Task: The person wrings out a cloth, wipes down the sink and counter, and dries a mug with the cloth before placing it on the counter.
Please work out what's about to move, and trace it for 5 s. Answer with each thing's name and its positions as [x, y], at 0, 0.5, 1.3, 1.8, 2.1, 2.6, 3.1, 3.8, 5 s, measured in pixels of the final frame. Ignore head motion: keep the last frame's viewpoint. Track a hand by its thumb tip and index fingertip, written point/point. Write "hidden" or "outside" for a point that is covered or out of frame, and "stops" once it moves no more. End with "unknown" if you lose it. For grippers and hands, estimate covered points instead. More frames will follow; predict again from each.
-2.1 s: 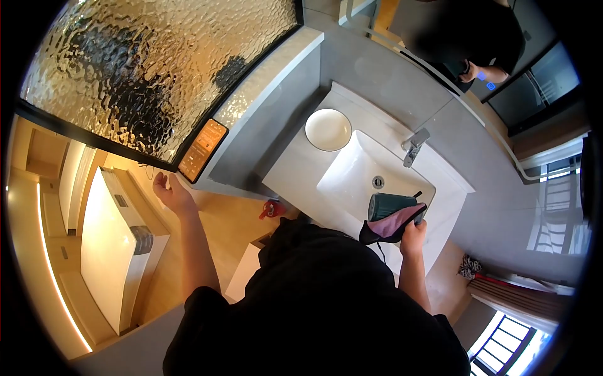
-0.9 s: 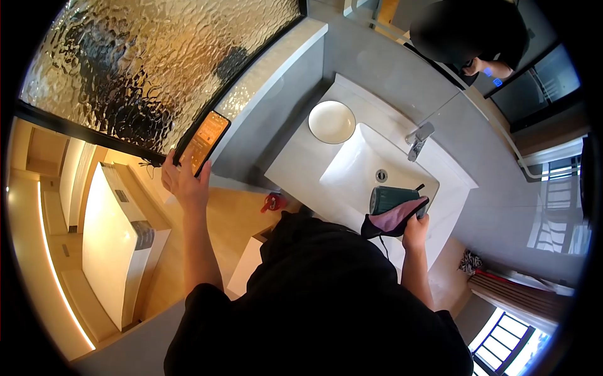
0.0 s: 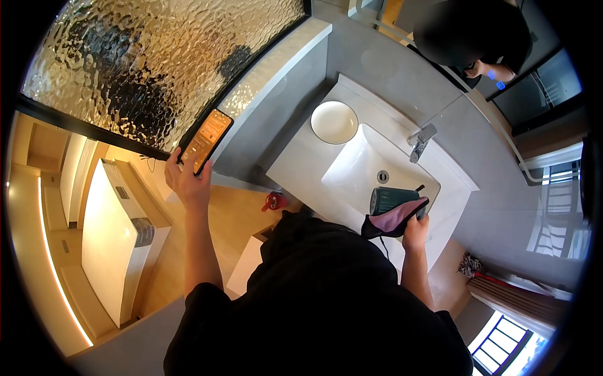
teal ribbed mug: [394, 201] [394, 202] [394, 202] [395, 203] [396, 203] [395, 199] [388, 192] [411, 213] [448, 263]
purple cloth with black trim: [395, 218] [395, 219] [395, 218] [396, 220] [396, 220] [394, 217] [393, 215] [409, 224] [441, 249]
left hand: [208, 162]/[194, 153] [207, 161]/[195, 153] [207, 159]/[181, 149] [212, 150]/[176, 144] [213, 148]/[176, 142] [261, 163]/[243, 145] [381, 210]/[382, 174] [418, 205]/[414, 194] [445, 278]/[444, 247]
right hand: [409, 207]/[404, 208] [410, 209]/[404, 208] [409, 209]/[404, 209] [410, 209]/[404, 211] [410, 210]/[405, 210] [409, 210]/[403, 209] [391, 219]/[389, 209] [426, 223]/[419, 224] [456, 238]/[442, 236]

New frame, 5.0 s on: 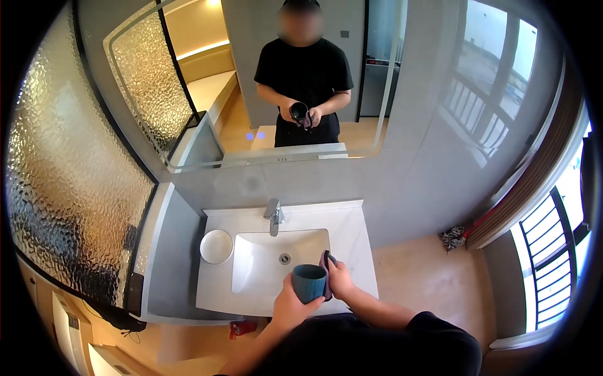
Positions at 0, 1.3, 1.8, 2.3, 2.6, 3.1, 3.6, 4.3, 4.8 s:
teal ribbed mug: [309, 283] [297, 265] [283, 256] [269, 241] [280, 243] [277, 241] [268, 245] [290, 257] [240, 307]
purple cloth with black trim: [326, 275] [322, 268] [309, 267] [292, 247] [301, 252] [304, 249] [291, 258] [309, 276] [348, 271]
left hand: [318, 295]/[294, 275] [305, 268]/[287, 259] [288, 259]/[275, 251] [272, 239]/[264, 239] [285, 246]/[272, 234] [281, 241]/[273, 232] [275, 253]/[261, 240] [299, 270]/[276, 252] [247, 310]/[228, 306]
right hand: [329, 258]/[321, 266] [321, 261]/[317, 264] [311, 253]/[307, 259] [289, 245]/[290, 246] [302, 233]/[298, 241] [305, 234]/[300, 235] [286, 257]/[289, 242] [309, 266]/[303, 255] [361, 255]/[347, 261]

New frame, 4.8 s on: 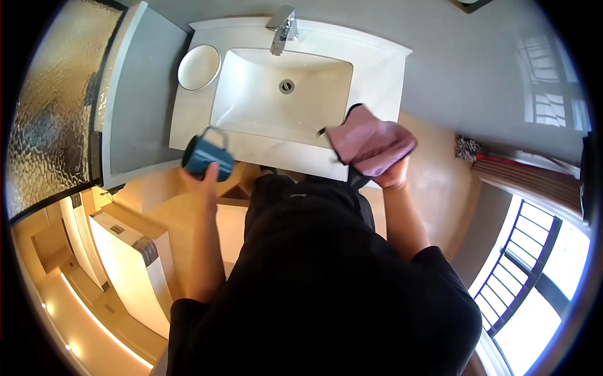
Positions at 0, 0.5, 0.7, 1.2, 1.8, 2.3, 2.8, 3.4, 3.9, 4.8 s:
teal ribbed mug: [208, 159] [203, 168] [196, 161] [192, 134] [230, 119] [228, 127] [228, 121] [226, 121] [227, 126] [221, 128]
purple cloth with black trim: [369, 143] [358, 156] [332, 154] [276, 146] [313, 154] [328, 160] [320, 164] [314, 166] [307, 159] [297, 166]
left hand: [216, 165]/[194, 157] [203, 170]/[191, 164] [200, 165]/[186, 153] [194, 146]/[184, 123] [228, 130]/[223, 108] [224, 140]/[217, 120] [225, 127]/[219, 111] [226, 127]/[217, 112] [221, 127]/[216, 112] [218, 134]/[213, 116]
right hand: [397, 130]/[374, 127] [342, 171]/[359, 151] [315, 160]/[332, 149] [262, 159]/[269, 154] [300, 169]/[302, 164] [313, 174]/[322, 167] [315, 173]/[317, 168] [303, 165]/[313, 162] [304, 162]/[308, 159] [306, 165]/[301, 160]

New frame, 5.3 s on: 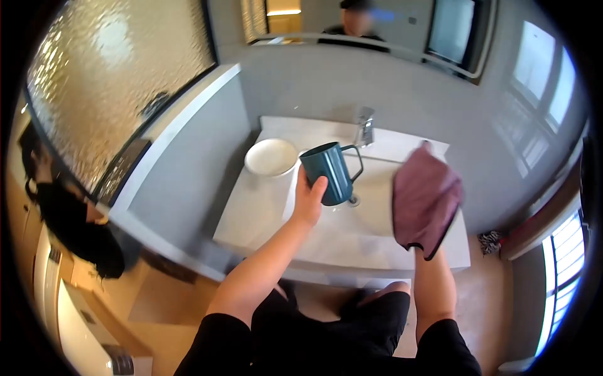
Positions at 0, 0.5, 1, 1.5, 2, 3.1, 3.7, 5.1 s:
teal ribbed mug: [327, 174] [355, 161] [355, 162] [358, 164] [362, 166] [363, 174] [357, 168] [354, 177]
purple cloth with black trim: [426, 200] [388, 174] [388, 181] [381, 177] [380, 184] [379, 196] [368, 190] [380, 188]
left hand: [323, 179]/[315, 161] [356, 162]/[344, 146] [358, 163]/[352, 154] [366, 172]/[347, 148] [354, 163]/[357, 155] [346, 160]/[347, 158] [363, 169]/[353, 157] [348, 164]/[353, 162]
right hand: [419, 170]/[426, 167] [370, 165]/[374, 153] [373, 183]/[380, 168] [362, 188]/[373, 151] [362, 188]/[367, 155] [372, 176]/[365, 170] [370, 172]/[368, 163] [372, 178]/[371, 174]

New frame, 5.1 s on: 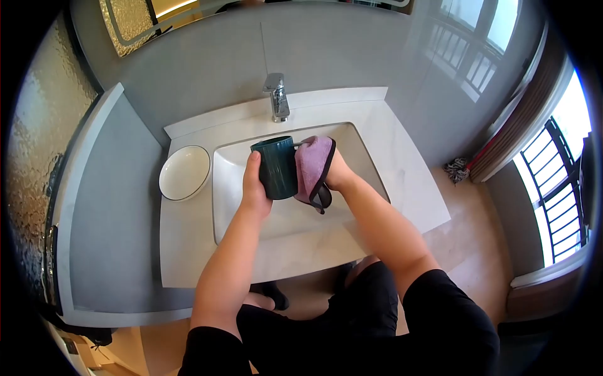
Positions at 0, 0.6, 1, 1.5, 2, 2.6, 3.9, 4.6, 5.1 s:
teal ribbed mug: [276, 168] [276, 160] [265, 160] [267, 163] [264, 164] [270, 155] [260, 148] [282, 146] [288, 154]
left hand: [261, 156]/[270, 149] [293, 172]/[264, 135] [243, 146]/[260, 141] [240, 146]/[269, 142] [240, 149]/[266, 145] [286, 167]/[251, 131] [248, 152]/[257, 142] [275, 154]/[263, 146] [267, 152]/[254, 135]
right hand: [299, 161]/[297, 156] [303, 146]/[294, 145] [295, 155]/[289, 156] [290, 168]/[292, 164] [290, 167]/[293, 164] [298, 154]/[299, 152] [293, 148]/[294, 145] [293, 157]/[296, 129] [291, 163]/[287, 144]

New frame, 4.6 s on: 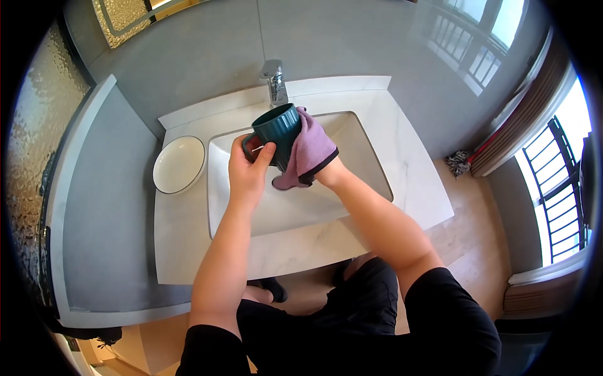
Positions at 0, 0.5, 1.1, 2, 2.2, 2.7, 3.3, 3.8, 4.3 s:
teal ribbed mug: [280, 136] [286, 145] [250, 147] [276, 142] [265, 139] [278, 146] [275, 148] [270, 146] [285, 144]
purple cloth with black trim: [309, 152] [313, 167] [299, 154] [314, 159] [304, 174] [315, 170] [309, 165] [310, 163] [317, 153]
left hand: [272, 145]/[259, 137] [264, 143]/[249, 124] [231, 136]/[247, 131] [286, 158]/[246, 124] [286, 159]/[238, 123] [255, 147]/[262, 132] [283, 156]/[266, 133] [258, 144]/[265, 134] [275, 148]/[267, 131]
right hand: [291, 148]/[294, 119] [289, 155]/[285, 134] [276, 150]/[270, 130] [290, 147]/[289, 131] [305, 132]/[285, 138] [285, 172]/[285, 156] [309, 130]/[299, 134] [289, 138]/[289, 130] [301, 129]/[298, 131]

